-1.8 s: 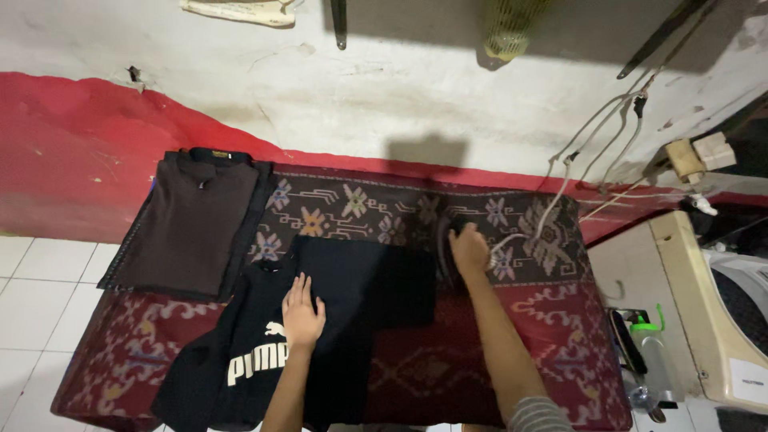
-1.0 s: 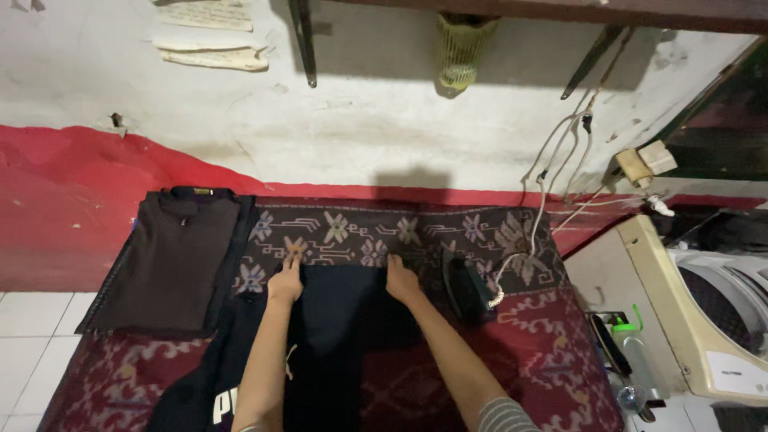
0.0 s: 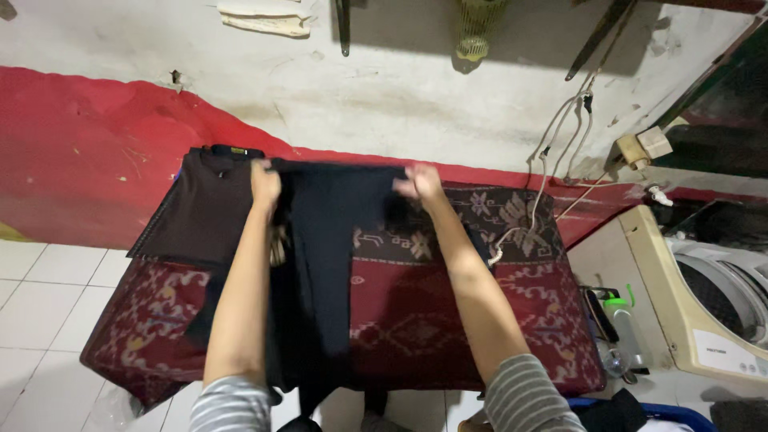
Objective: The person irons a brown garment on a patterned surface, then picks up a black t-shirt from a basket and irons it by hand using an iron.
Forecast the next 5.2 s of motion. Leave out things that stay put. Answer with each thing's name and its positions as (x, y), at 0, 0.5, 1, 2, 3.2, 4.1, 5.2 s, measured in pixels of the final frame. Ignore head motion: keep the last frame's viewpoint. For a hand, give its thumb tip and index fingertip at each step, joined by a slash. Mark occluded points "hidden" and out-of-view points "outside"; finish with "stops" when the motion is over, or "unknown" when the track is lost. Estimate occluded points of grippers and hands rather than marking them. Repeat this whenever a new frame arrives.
black Puma t-shirt: (306, 270) (323, 201) (322, 232) (328, 235) (320, 240) stops
black corded iron: (476, 246) (476, 246) (476, 246) (476, 246) (405, 270) (403, 309) (402, 307)
left hand: (274, 165)/(268, 156) (299, 255)/(299, 237) (309, 305)/(312, 290) (365, 311)/(351, 278) (352, 313)/(342, 286) (333, 307)/(331, 290) (327, 309)/(326, 295)
right hand: (407, 167)/(405, 168) (424, 235)/(422, 228) (432, 283)/(428, 279) (416, 258)/(424, 236) (407, 265)/(402, 251) (398, 320)/(397, 309) (397, 320)/(402, 305)

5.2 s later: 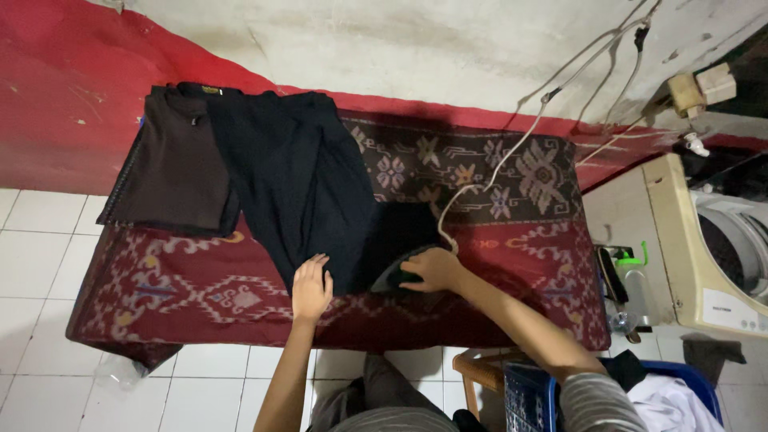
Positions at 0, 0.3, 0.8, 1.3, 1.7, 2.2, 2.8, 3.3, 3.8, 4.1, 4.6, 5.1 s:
black Puma t-shirt: (310, 198) (310, 198) (310, 198) (310, 198) (310, 198) (323, 199) (324, 179) (327, 160) (331, 167) (325, 177) (375, 208) (384, 229)
black corded iron: (410, 274) (431, 216) (417, 228) (505, 183) (513, 216) (520, 224) (496, 193) (479, 148) (483, 159) stops
left hand: (327, 271)/(325, 256) (328, 273)/(327, 260) (330, 270)/(329, 257) (333, 272)/(330, 258) (363, 294)/(358, 265) (350, 277)/(348, 267) (409, 240)/(411, 225) (428, 234)/(432, 220) (428, 224)/(429, 211) (420, 234)/(421, 220) (343, 245)/(355, 223) (369, 275)/(378, 258)
right hand: (404, 283)/(408, 267) (419, 206)/(433, 191) (405, 235)/(420, 225) (507, 195)/(517, 190) (515, 216)/(520, 222) (513, 229)/(534, 227) (498, 193)/(499, 192) (484, 158)/(484, 157) (472, 183)/(497, 172) (428, 235)/(425, 221) (519, 257)/(512, 237) (440, 285)/(435, 275)

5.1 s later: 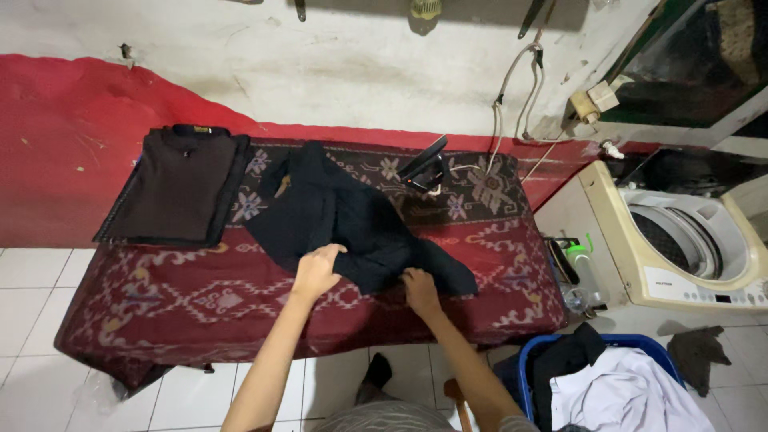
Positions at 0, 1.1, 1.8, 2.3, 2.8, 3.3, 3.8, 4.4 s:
black Puma t-shirt: (346, 226) (394, 227) (422, 284) (365, 252) (370, 256) (367, 250) (363, 247) (362, 260)
left hand: (337, 270)/(343, 253) (434, 239)/(452, 242) (346, 256)/(344, 268) (261, 269)/(256, 279) (267, 283)/(252, 288) (281, 287)/(267, 308) (269, 291)/(274, 296) (251, 332)/(227, 331)
right hand: (404, 281)/(398, 272) (505, 213)/(493, 198) (393, 198)/(396, 193) (303, 178)/(305, 143) (375, 255)/(371, 237) (473, 275)/(502, 274) (490, 287)/(487, 280) (503, 314)/(523, 307)

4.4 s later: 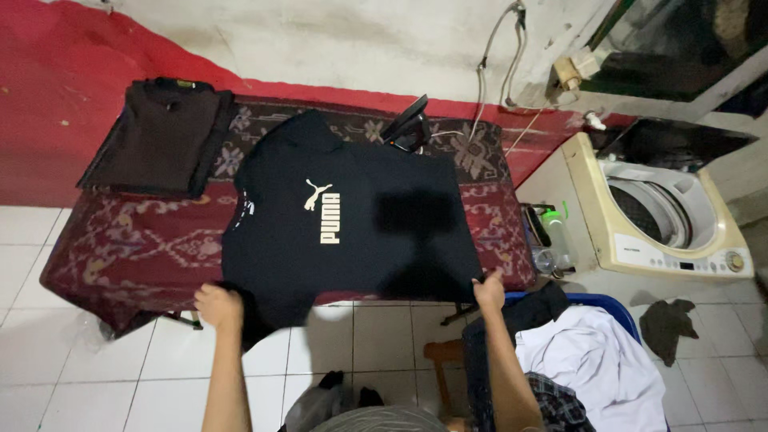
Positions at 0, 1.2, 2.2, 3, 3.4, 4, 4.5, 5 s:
black Puma t-shirt: (344, 222) (350, 226) (337, 208) (338, 198) stops
left hand: (235, 285)/(211, 282) (267, 210)/(244, 206) (255, 161)/(234, 156) (348, 207)/(342, 184) (264, 204)/(250, 185) (322, 229)/(312, 206) (331, 253)/(310, 223) (317, 257)/(327, 237)
right hand: (476, 280)/(495, 274) (443, 215)/(453, 216) (454, 167)/(456, 171) (349, 203)/(347, 183) (429, 203)/(439, 187) (399, 219)/(405, 201) (456, 226)/(477, 220) (470, 234)/(473, 231)

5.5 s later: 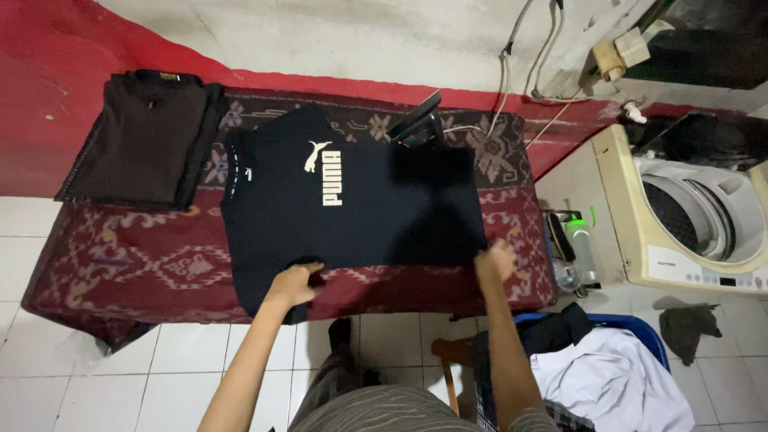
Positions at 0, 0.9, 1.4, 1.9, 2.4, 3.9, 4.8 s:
black corded iron: (418, 122) (418, 122) (418, 122) (418, 122) (418, 122) (430, 209) (422, 199)
left hand: (313, 287)/(320, 263) (367, 234)/(358, 203) (395, 247)/(395, 215) (372, 216)/(360, 187) (358, 208)/(351, 182) (337, 207)/(334, 187) (325, 216)/(325, 200)
right hand: (480, 247)/(498, 240) (468, 201)/(488, 204) (412, 208)/(422, 191) (435, 221)/(453, 203) (441, 188)/(461, 169) (429, 210)/(428, 206) (411, 191)/(419, 196)

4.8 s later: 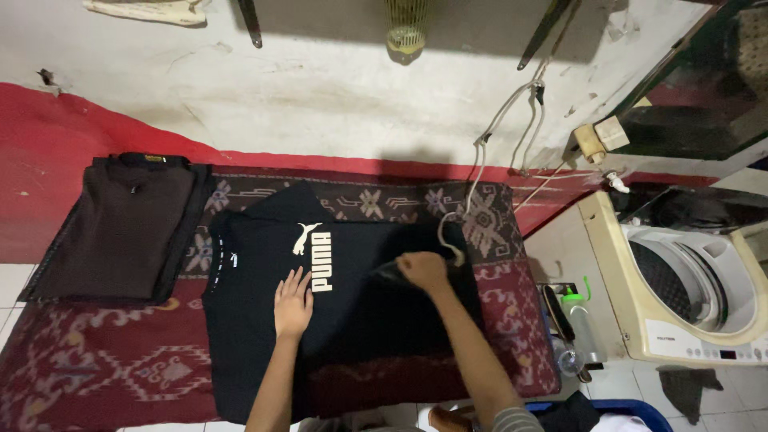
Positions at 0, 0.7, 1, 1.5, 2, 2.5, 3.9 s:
black corded iron: (409, 272) (393, 275) (414, 271) (443, 286) (427, 282) (436, 294) (391, 308)
left hand: (309, 290)/(308, 272) (304, 295)/(298, 276) (303, 297)/(297, 277) (305, 298)/(296, 277) (306, 298)/(297, 276) (306, 297)/(295, 275) (307, 313)/(300, 290)
right hand: (397, 260)/(407, 264) (385, 264)/(390, 266) (407, 257)/(411, 260) (433, 269)/(437, 272) (422, 266)/(427, 273) (427, 281)/(431, 285) (384, 295)/(390, 297)

